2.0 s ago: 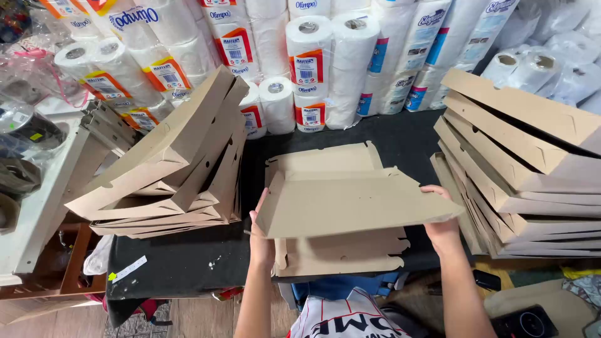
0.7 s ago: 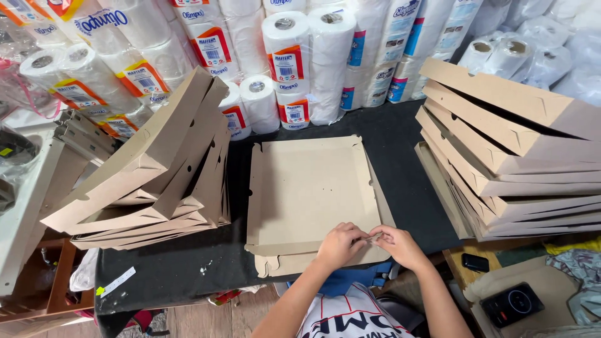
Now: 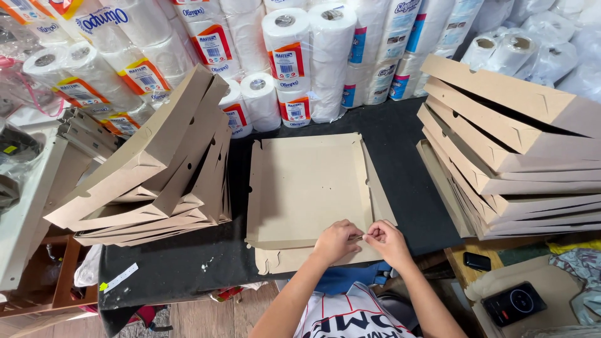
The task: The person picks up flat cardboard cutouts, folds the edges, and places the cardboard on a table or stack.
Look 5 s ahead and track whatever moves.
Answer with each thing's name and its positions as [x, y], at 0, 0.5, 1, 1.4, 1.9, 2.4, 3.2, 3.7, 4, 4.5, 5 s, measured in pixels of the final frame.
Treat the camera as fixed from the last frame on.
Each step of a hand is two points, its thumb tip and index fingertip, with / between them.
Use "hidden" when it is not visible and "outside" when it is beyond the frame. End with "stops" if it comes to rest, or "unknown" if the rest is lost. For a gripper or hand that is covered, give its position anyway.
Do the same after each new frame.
brown cardboard box cutout: [307, 191] [308, 191] [307, 189] [307, 189] [315, 189] [313, 192] [318, 187] stops
left hand: [358, 249]/[360, 235] [351, 239]/[355, 234] [351, 238]/[355, 234] [342, 241]/[346, 230] [299, 246]/[303, 242] [332, 257]/[330, 257] [334, 241]/[335, 243] [333, 241]/[338, 242] [333, 241]/[337, 243] [335, 244]/[338, 244] [340, 248]/[344, 248]
right hand: [364, 236]/[368, 232] [362, 235]/[365, 220] [361, 233]/[363, 223] [369, 226]/[365, 223] [378, 219]/[376, 205] [335, 250]/[331, 250] [350, 259]/[356, 248] [354, 250]/[363, 254] [362, 252]/[366, 255] [349, 248]/[356, 242] [351, 248]/[352, 240]

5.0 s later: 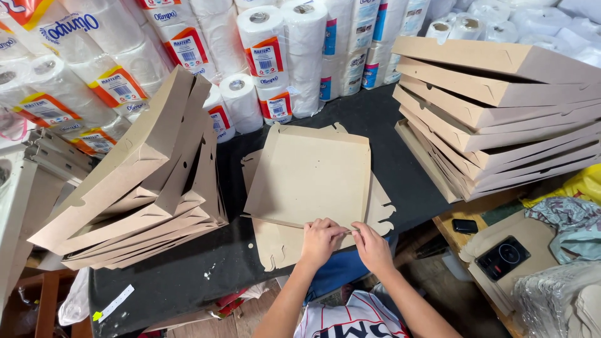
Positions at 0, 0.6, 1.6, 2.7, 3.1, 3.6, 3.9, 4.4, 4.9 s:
brown cardboard box cutout: [311, 178] [315, 178] [324, 178] [320, 163] [322, 160] [324, 159] [324, 158] [320, 160] [318, 161]
left hand: [342, 233]/[346, 233] [324, 231]/[326, 228] [340, 257]/[333, 237] [356, 216]/[355, 217] [360, 212]/[357, 215] [356, 213]/[352, 214] [356, 209]/[354, 211] [334, 211]/[332, 210] [334, 211]/[333, 209]
right hand: [353, 231]/[352, 224] [373, 222]/[369, 220] [346, 236]/[346, 235] [355, 225]/[359, 218] [361, 219]/[363, 219] [363, 214]/[370, 216] [354, 212]/[359, 210] [359, 210]/[351, 210] [354, 210]/[349, 212]

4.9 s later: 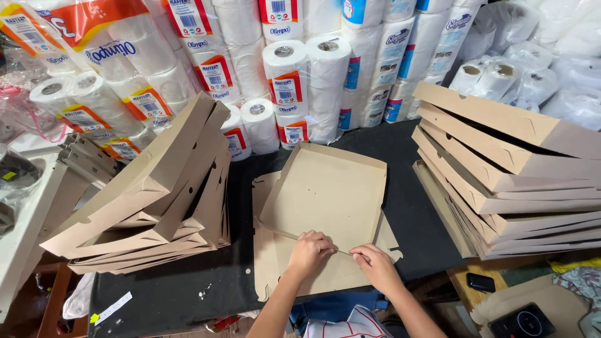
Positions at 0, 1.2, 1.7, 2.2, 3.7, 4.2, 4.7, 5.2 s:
left hand: [335, 250]/[335, 249] [295, 256]/[292, 258] [328, 273]/[324, 273] [334, 270]/[335, 268] [342, 267]/[340, 267] [342, 268]/[339, 267] [342, 265]/[340, 267] [340, 262]/[339, 266]
right hand: [356, 254]/[350, 255] [372, 252]/[369, 242] [330, 279]/[329, 269] [346, 284]/[358, 272] [354, 274]/[354, 266] [345, 269]/[343, 261] [344, 267]/[342, 263] [339, 268]/[344, 269]

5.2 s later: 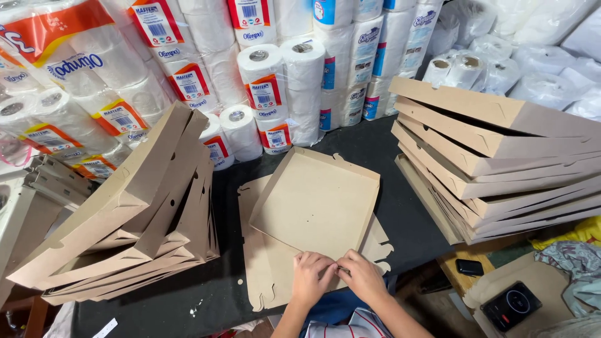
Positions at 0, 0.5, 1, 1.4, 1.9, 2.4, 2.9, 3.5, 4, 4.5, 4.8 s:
brown cardboard box cutout: [317, 205] [319, 198] [338, 177] [355, 152] [360, 108] [369, 98] [376, 99] stops
brown cardboard box cutout: [269, 265] [269, 265] [269, 265] [269, 265] [269, 265] [269, 265] [269, 265] [269, 265] [310, 202] [310, 208] [312, 209]
left hand: [336, 264]/[335, 268] [331, 257]/[318, 249] [334, 252]/[329, 241] [344, 230]/[338, 218] [329, 178]/[324, 169] [345, 166]/[342, 152] [327, 186]/[327, 176] [323, 190]/[316, 179] [324, 192]/[317, 181] [323, 197]/[316, 185] [320, 203]/[310, 190]
right hand: [335, 270]/[340, 270] [346, 269]/[344, 270] [352, 253]/[348, 245] [358, 224]/[354, 219] [344, 181]/[348, 167] [344, 167]/[348, 155] [348, 185]/[349, 178] [333, 180]/[332, 168] [330, 165]/[329, 154] [335, 172]/[342, 161] [344, 183]/[350, 171]

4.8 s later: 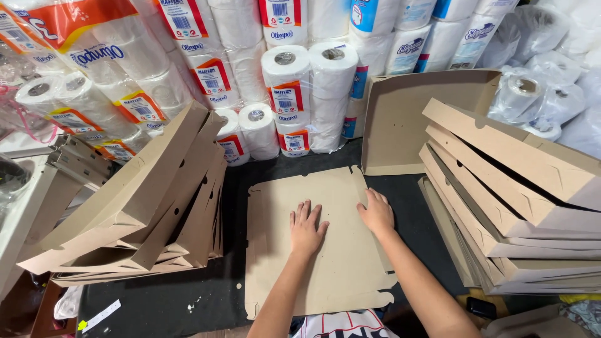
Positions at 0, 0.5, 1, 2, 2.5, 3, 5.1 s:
brown cardboard box cutout: [316, 239] [320, 242] [320, 242] [322, 224] [334, 232] [313, 236] [307, 236]
left hand: [328, 222]/[320, 206] [280, 244]/[265, 232] [263, 241]/[253, 236] [258, 255]/[258, 239] [251, 251]/[254, 243] [250, 272]/[268, 261] unknown
right hand: [358, 203]/[366, 190] [370, 212]/[380, 204] [376, 219]/[376, 209] [388, 216]/[384, 210] [406, 208]/[398, 193] [394, 261]/[373, 244] [373, 270]/[368, 255]

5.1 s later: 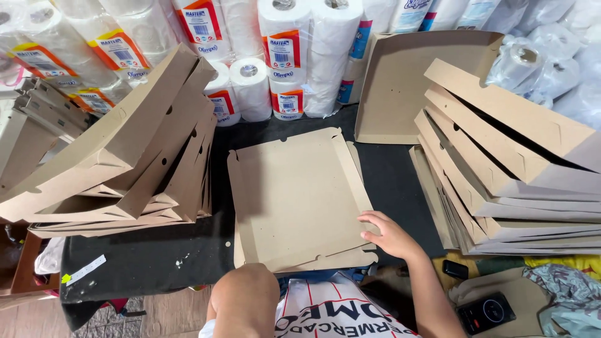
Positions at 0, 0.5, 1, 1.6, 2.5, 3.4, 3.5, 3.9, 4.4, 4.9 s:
right hand: [361, 233]/[357, 219] [382, 237]/[369, 230] [377, 240]/[375, 238] [379, 235]/[377, 230] [362, 234]/[373, 218] [362, 230]/[369, 222] [363, 230]/[369, 224] [365, 227]/[370, 223] [370, 224]/[372, 221] [332, 238]/[329, 245]

